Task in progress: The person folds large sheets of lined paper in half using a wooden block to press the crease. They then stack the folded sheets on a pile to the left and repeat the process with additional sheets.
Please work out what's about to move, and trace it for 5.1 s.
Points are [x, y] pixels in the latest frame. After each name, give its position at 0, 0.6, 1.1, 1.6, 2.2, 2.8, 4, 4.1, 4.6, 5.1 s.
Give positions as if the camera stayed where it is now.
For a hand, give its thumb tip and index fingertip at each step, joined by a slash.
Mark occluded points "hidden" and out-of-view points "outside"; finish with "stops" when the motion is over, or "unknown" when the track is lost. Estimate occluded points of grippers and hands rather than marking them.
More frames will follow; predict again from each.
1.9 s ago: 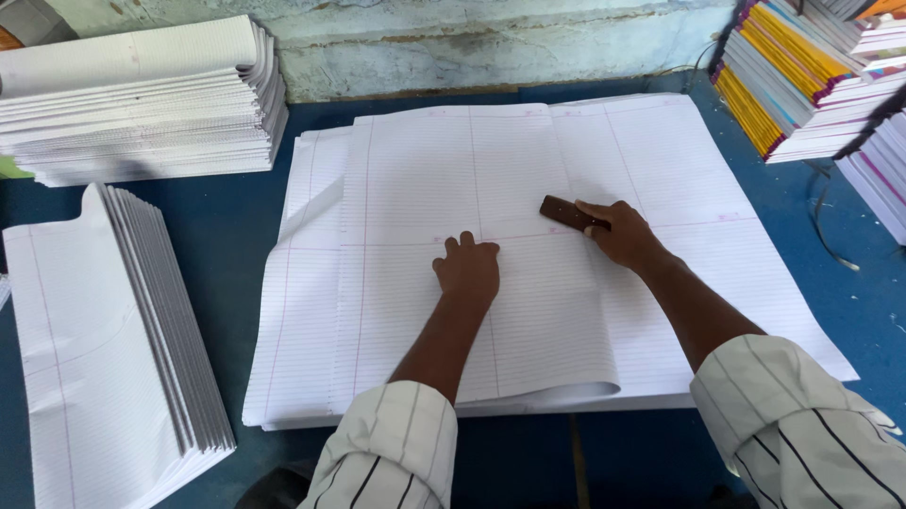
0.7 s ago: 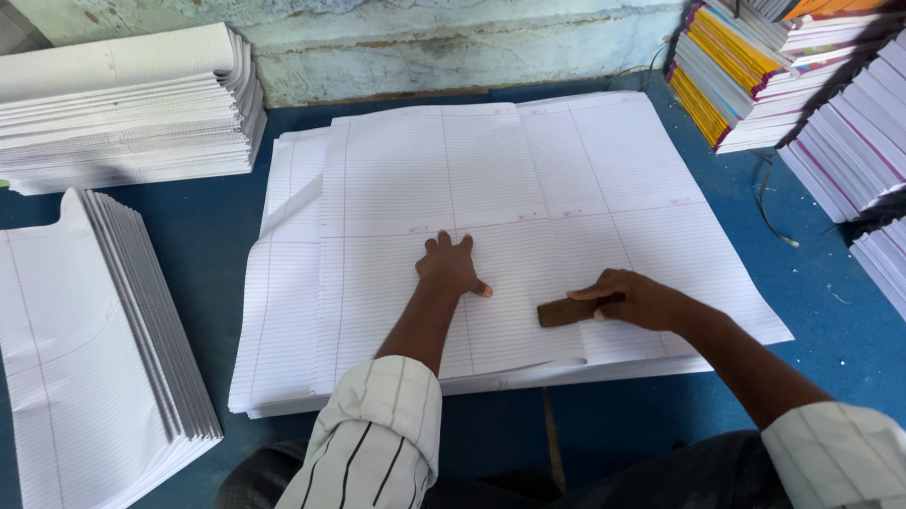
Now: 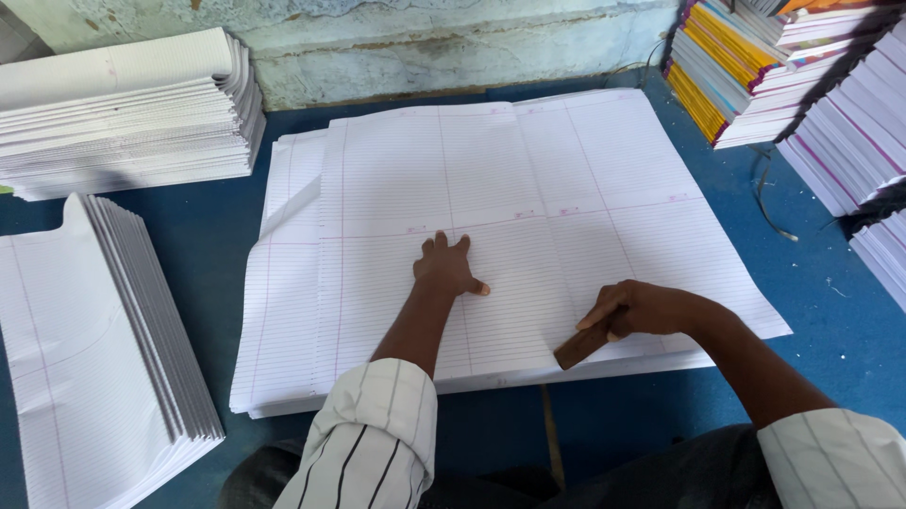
brown wooden block: [586, 342] [627, 234] [668, 241] [668, 246] stops
folded sheet of lined paper: [447, 236] [447, 236] [447, 236] [447, 236] [449, 232] [471, 229] [511, 226] [510, 226] [489, 224] [473, 221]
left hand: [489, 297]/[464, 236] [490, 293]/[463, 236] [492, 292]/[464, 237] [455, 287]/[431, 256] [336, 280]/[314, 266] [348, 274]/[341, 264] [414, 267]/[427, 264] [413, 268]/[427, 263] [445, 255]/[430, 266] [437, 263]/[436, 267]
right hand: [610, 336]/[580, 328] [642, 251]/[639, 224] [678, 254]/[681, 238] [620, 243]/[633, 216] [551, 262]/[575, 239] [573, 247]/[577, 237] [551, 236]/[568, 245] [537, 239]/[552, 248] [471, 261]/[483, 265] [438, 273]/[450, 281]

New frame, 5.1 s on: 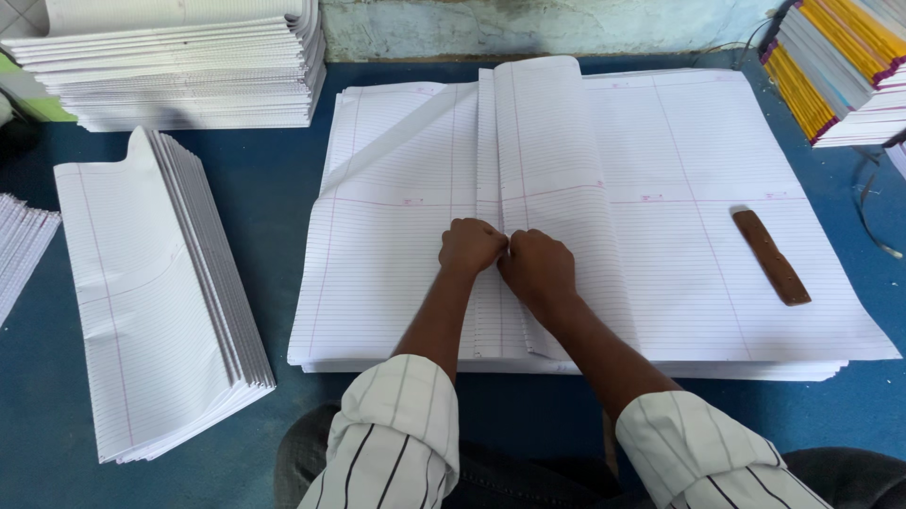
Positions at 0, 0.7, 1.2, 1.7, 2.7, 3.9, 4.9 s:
left hand: [504, 242]/[500, 246] [495, 239]/[490, 246] [497, 247]/[481, 232] [496, 247]/[478, 238] [486, 248]/[481, 244] [509, 252]/[499, 234] [527, 266]/[502, 212]
right hand: [507, 253]/[518, 262] [580, 221]/[597, 187] [579, 226]/[591, 191] [574, 229]/[588, 195] [562, 238]/[581, 199] [568, 234]/[583, 201] [755, 259]/[783, 265]

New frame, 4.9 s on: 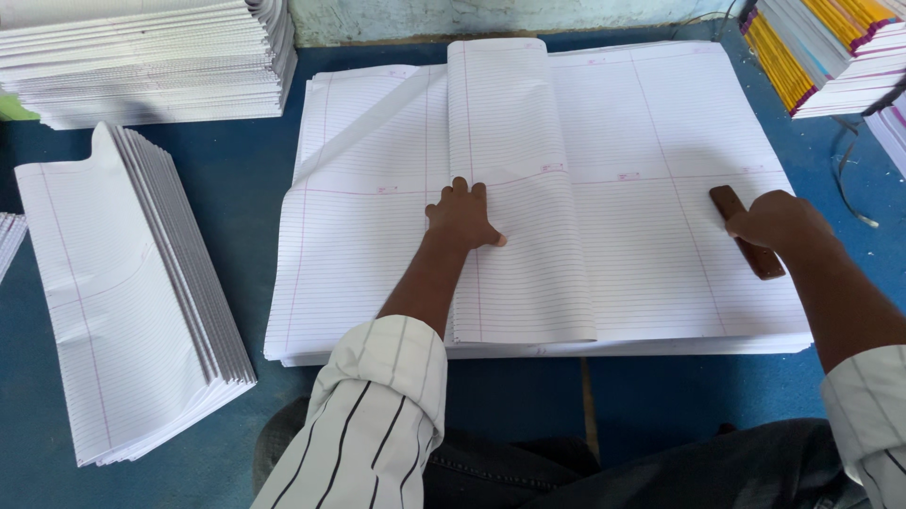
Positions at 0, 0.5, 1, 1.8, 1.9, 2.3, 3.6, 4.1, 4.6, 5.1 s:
brown wooden block: [745, 233] [668, 187] [566, 196] [566, 193] [566, 186] [559, 159] [546, 67] [537, 55] [551, 80] [559, 109]
left hand: [503, 246]/[477, 192] [502, 245]/[483, 191] [499, 247]/[482, 189] [499, 246]/[482, 176] [500, 243]/[479, 173] [498, 244]/[480, 171] [503, 218]/[481, 173] [494, 227]/[477, 173] [496, 239]/[477, 174] [502, 248]/[486, 176]
right hand: [731, 229]/[759, 233] [672, 201]/[678, 196] [570, 209]/[560, 181] [575, 209]/[566, 187] [574, 202]/[565, 181] [569, 175]/[562, 155] [551, 87]/[556, 68] [544, 77]/[551, 58] [557, 99]/[560, 80] [565, 125]/[567, 105]

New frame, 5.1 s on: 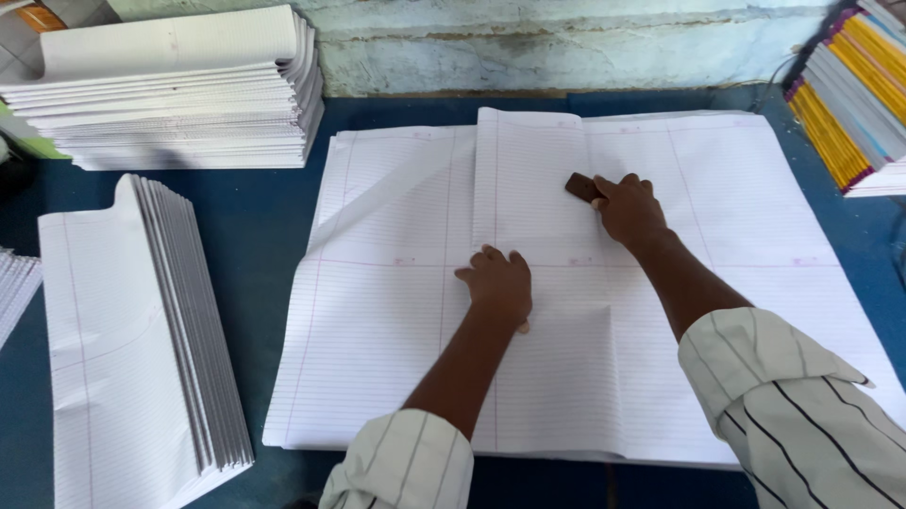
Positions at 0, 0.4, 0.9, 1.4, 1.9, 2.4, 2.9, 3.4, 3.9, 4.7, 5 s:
brown wooden block: [592, 192] [597, 225] [606, 264] [611, 301] [623, 348] [631, 392] [639, 441] [644, 455] [650, 454] outside outside
left hand: [523, 331]/[509, 251] [523, 328]/[505, 258] [525, 327]/[496, 269] [523, 325]/[486, 290] [525, 329]/[488, 307] [526, 329]/[482, 297] [525, 328]/[479, 295] [522, 326]/[477, 297] [521, 327]/[474, 295] stops
right hand: [595, 200]/[597, 178] [596, 231]/[598, 205] [603, 262]/[603, 235] [607, 295]/[606, 266] [619, 338]/[613, 306] [630, 376]/[611, 341] [643, 422]/[616, 390] [648, 437]/[609, 408] [650, 431]/[621, 405] outside outside

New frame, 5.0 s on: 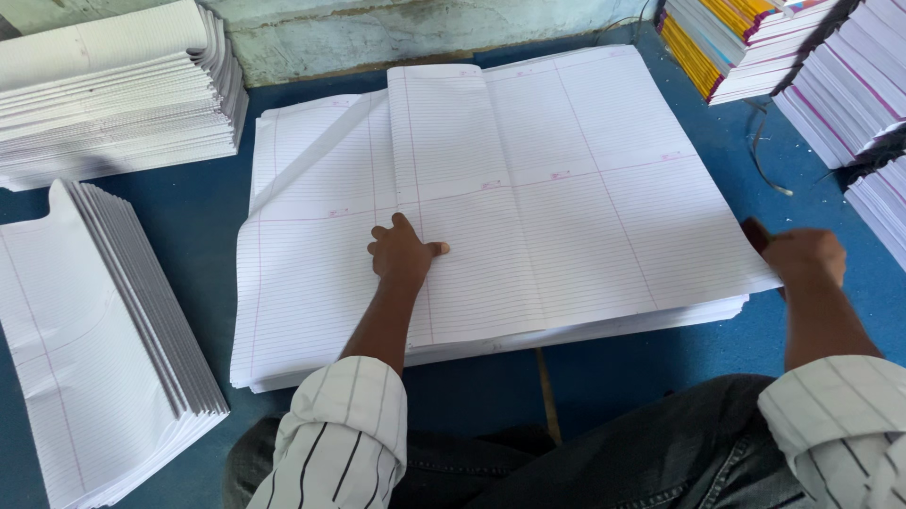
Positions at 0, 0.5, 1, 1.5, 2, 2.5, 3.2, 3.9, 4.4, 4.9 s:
brown wooden block: [763, 243] [767, 308] stops
folded sheet of lined paper: [456, 194] [456, 194] [456, 194] [456, 194] [456, 194] [453, 190] [452, 194] [368, 188] [170, 209] [18, 290]
left hand: [450, 250]/[400, 226] [449, 250]/[399, 227] [449, 251]/[400, 230] [449, 250]/[401, 229] [447, 250]/[398, 235] [429, 245]/[389, 239] [427, 274]/[413, 264] [338, 277]/[322, 253] [145, 316]/[120, 293] [10, 407]/outside
right hand: [772, 245]/[773, 245] [790, 258]/[808, 264] [678, 202]/[687, 190] [545, 244]/[558, 230] [503, 243]/[518, 241] [500, 239]/[512, 225] [487, 255]/[502, 237] [404, 255]/[419, 224] [226, 285]/[241, 244] [101, 376]/[119, 337]

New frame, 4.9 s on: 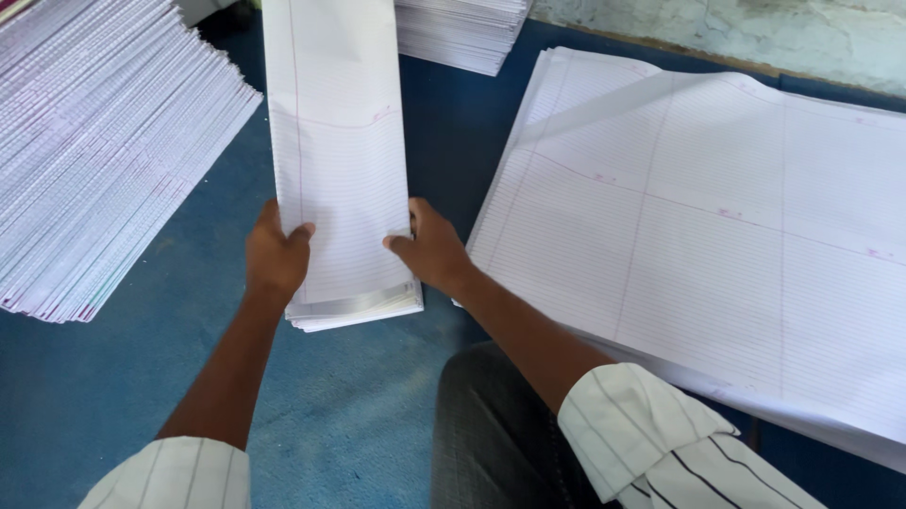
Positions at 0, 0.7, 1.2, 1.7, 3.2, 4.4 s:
folded sheet of lined paper: [338, 131] [335, 174] [341, 176] [337, 183] stops
left hand: [308, 225]/[292, 202] [314, 264]/[288, 240] [315, 257]/[293, 232] [321, 244]/[279, 203] [680, 327]/[704, 309] outside
right hand: [384, 237]/[398, 211] [381, 268]/[406, 214] [385, 271]/[410, 218] [401, 241]/[427, 212] [757, 352]/[767, 312] outside

